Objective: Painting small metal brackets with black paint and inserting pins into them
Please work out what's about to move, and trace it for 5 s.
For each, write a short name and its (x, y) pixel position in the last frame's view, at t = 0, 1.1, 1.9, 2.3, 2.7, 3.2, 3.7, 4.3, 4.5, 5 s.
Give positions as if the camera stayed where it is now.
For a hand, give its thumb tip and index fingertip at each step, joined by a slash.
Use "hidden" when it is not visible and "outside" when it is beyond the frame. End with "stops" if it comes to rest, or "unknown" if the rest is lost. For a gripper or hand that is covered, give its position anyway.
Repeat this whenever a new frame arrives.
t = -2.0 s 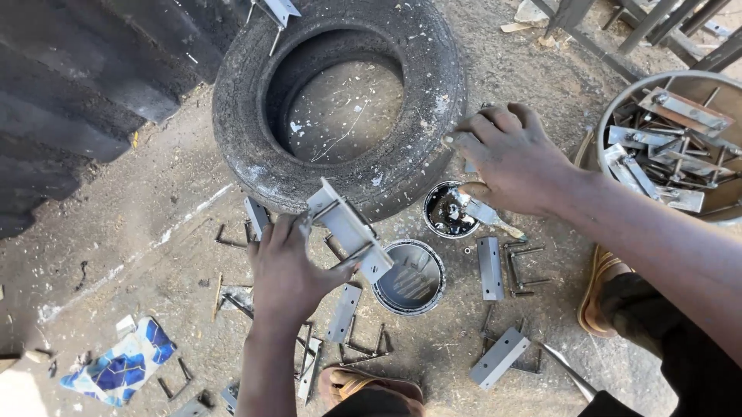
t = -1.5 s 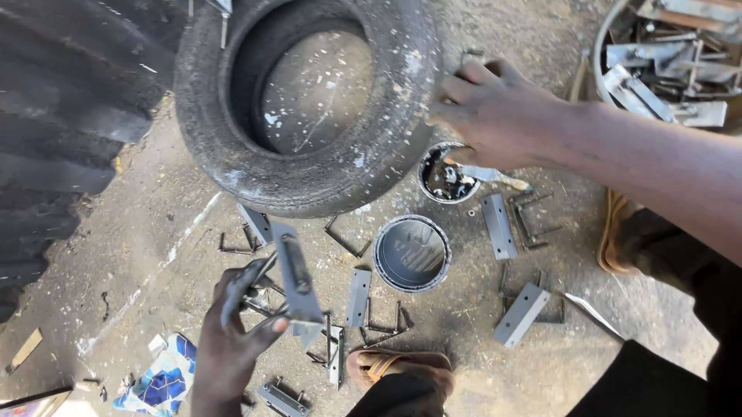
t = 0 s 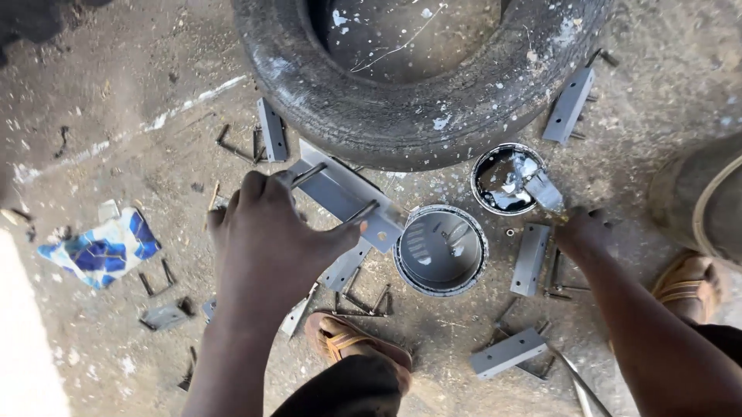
grey metal angle bracket with pins: (345, 198) (295, 187) (323, 187) (360, 183) (382, 182) (402, 193) (414, 202) (426, 200) (417, 205) (408, 195)
paintbrush with yellow and green handle: (547, 197) (431, 263) (432, 271) (460, 275) (544, 251) (543, 277) (520, 284) (484, 316) (498, 317) (516, 281)
left hand: (371, 222)/(289, 212) (312, 201)/(248, 192) (364, 205)/(268, 182) (376, 206)/(310, 183) (426, 205)/(333, 180) (443, 223)/(350, 180) (432, 223)/(364, 194) (471, 229)/(364, 182) (418, 234)/(369, 199) (426, 235)/(373, 197)
right hand: (559, 224)/(575, 212) (457, 262)/(463, 247) (445, 260)/(462, 284) (474, 257)/(484, 279) (572, 199)/(565, 246) (549, 264)/(557, 226) (539, 262)/(537, 242) (493, 284)/(491, 266) (503, 275)/(514, 255) (522, 256)/(536, 244)

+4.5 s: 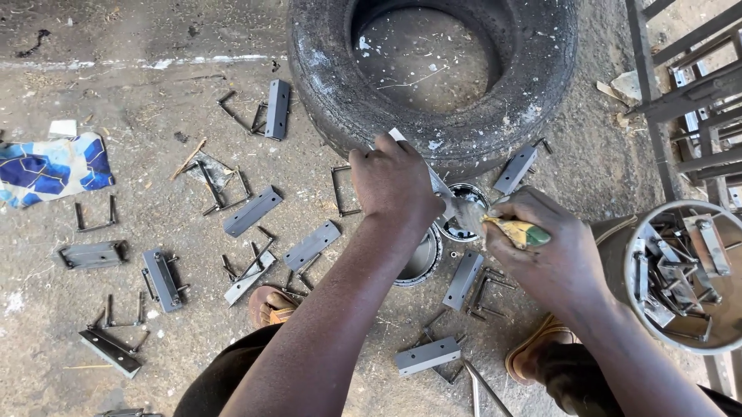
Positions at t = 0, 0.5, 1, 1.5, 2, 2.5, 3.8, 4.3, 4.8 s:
grey metal angle bracket with pins: (431, 177) (426, 169) (424, 163) (447, 168) (429, 179) (431, 160) (446, 148) (435, 141) (448, 153)
paintbrush with yellow and green handle: (496, 225) (504, 212) (503, 210) (677, 156) (679, 187) (669, 203) (652, 221) (679, 166) (594, 164)
left hand: (426, 198)/(396, 165) (430, 201)/(399, 165) (449, 204)/(393, 160) (445, 168)/(410, 152) (421, 178)/(420, 153) (419, 169)/(410, 144) (435, 163)/(422, 142) (418, 129)/(418, 179) (426, 135)/(441, 203)
right hand: (487, 225)/(495, 215) (498, 219)/(507, 214) (502, 219)/(502, 210) (713, 155)/(698, 159) (678, 198)/(654, 183) (661, 222)/(648, 179) (643, 237)/(630, 213) (676, 169)/(668, 158) (612, 171)/(589, 159)

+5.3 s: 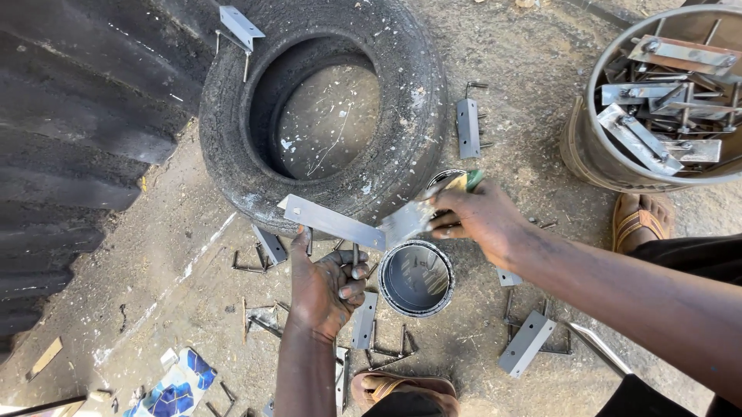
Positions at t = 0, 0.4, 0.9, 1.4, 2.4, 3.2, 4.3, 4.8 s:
grey metal angle bracket with pins: (332, 222) (331, 214) (354, 217) (366, 209) (371, 263) (336, 249) (361, 235) (329, 235)
paintbrush with yellow and green handle: (429, 206) (401, 202) (403, 191) (425, 177) (413, 217) (461, 164) (461, 198) (461, 198)
left hand: (296, 232)/(359, 255) (302, 225)/(366, 246) (342, 227)/(383, 264) (368, 216)/(384, 263) (401, 259)/(331, 266) (353, 248)/(305, 272) (364, 237)/(327, 269) (331, 238)/(308, 274)
right hand: (434, 202)/(432, 197) (403, 204)/(398, 193) (400, 195)/(396, 181) (425, 175)/(421, 164) (412, 235)/(397, 222) (467, 166)/(465, 156) (546, 240)/(543, 242) (521, 222)/(524, 225)

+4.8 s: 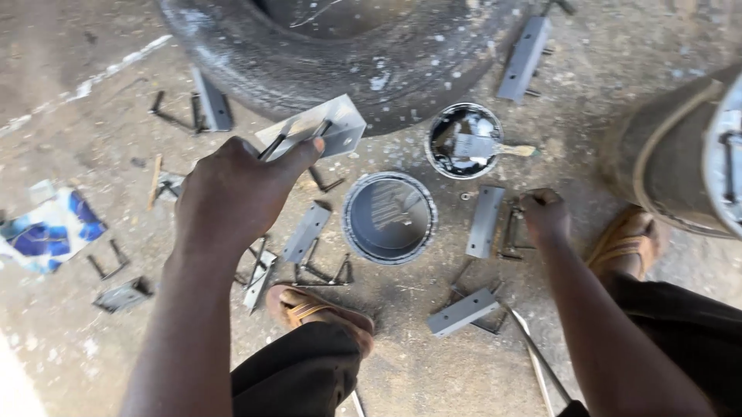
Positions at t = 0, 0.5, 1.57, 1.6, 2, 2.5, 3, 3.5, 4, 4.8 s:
grey metal angle bracket with pins: (315, 131) (152, 140) (134, 142) (151, 136) (298, 113) (347, 117) (337, 120) (342, 129) (347, 124) (334, 108)
U-shaped metal bar with two pins: (321, 183) (290, 171) (372, 109) (406, 103) (493, 60) (492, 49) (420, 63) (407, 81) (429, 76) outside
left hand: (319, 139)/(261, 175) (142, 155)/(91, 241) (91, 139)/(174, 213) (96, 129)/(188, 202) (191, 80)/(312, 216) (253, 88)/(344, 200) (243, 87)/(337, 205) (252, 94)/(356, 218) (256, 89)/(362, 216) (247, 82)/(356, 202)
right hand: (524, 199)/(524, 202) (302, 186)/(315, 191) (418, 167)/(399, 162) (450, 171)/(428, 165) (527, 119)/(498, 177) (534, 108)/(546, 193) (467, 113)/(477, 182) (463, 126)/(485, 199) (477, 119)/(489, 181) outside

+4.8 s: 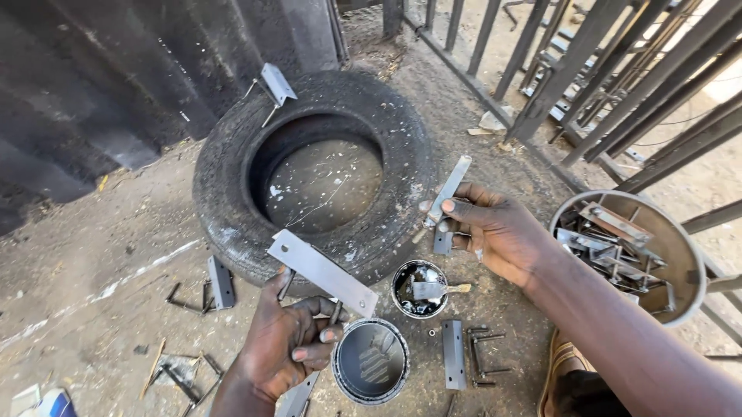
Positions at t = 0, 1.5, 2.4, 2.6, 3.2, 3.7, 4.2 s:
grey metal angle bracket with pins: (323, 272) (333, 269) (348, 289) (355, 282) (348, 277) (345, 275) (324, 254)
U-shaped metal bar with two pins: (448, 193) (468, 186) (477, 188) (478, 188) (468, 191) (465, 193) (452, 194)
left hand: (280, 266)/(338, 320) (289, 261)/(338, 313) (364, 313)/(294, 278) (367, 313)/(298, 272) (361, 309)/(301, 295) (354, 301)/(295, 300) (314, 268)/(328, 300)
right hand: (449, 208)/(443, 197) (461, 183)/(460, 196) (473, 178)/(472, 189) (473, 176)/(474, 191) (461, 188)/(475, 197) (457, 191)/(460, 198) (456, 194)/(444, 197)

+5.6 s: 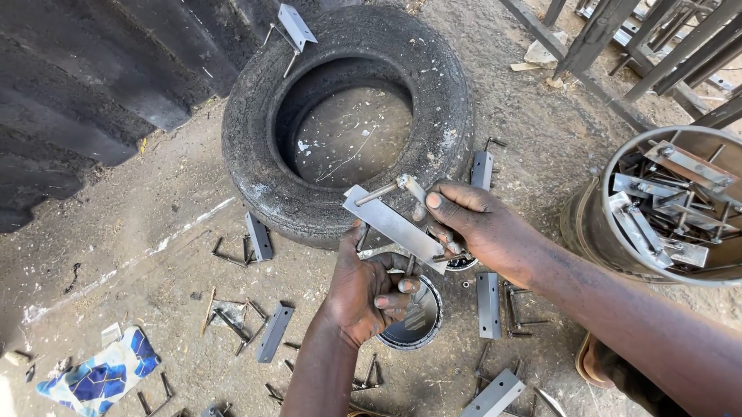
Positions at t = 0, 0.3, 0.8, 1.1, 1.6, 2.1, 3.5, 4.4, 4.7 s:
grey metal angle bracket with pins: (397, 228) (394, 228) (400, 227) (389, 226) (396, 220) (396, 227) (433, 358) (403, 353) (398, 348)
U-shaped metal bar with two pins: (422, 203) (419, 205) (411, 216) (405, 217) (402, 228) (400, 231) (456, 389) (418, 380) (413, 375)
left hand: (359, 220)/(417, 265) (357, 221)/(414, 266) (369, 221)/(413, 264) (362, 221)/(404, 263) (389, 222)/(420, 263) (398, 235)/(397, 282) (437, 382)/(403, 335) (399, 371)/(376, 327) (392, 364)/(368, 319)
right hand: (428, 198)/(427, 221) (428, 202)/(425, 226) (419, 211)/(412, 206) (426, 220)/(415, 207) (422, 227)/(425, 220) (430, 228)/(432, 226) (436, 329)/(410, 313) (443, 340)/(433, 332) (431, 355)/(426, 348)

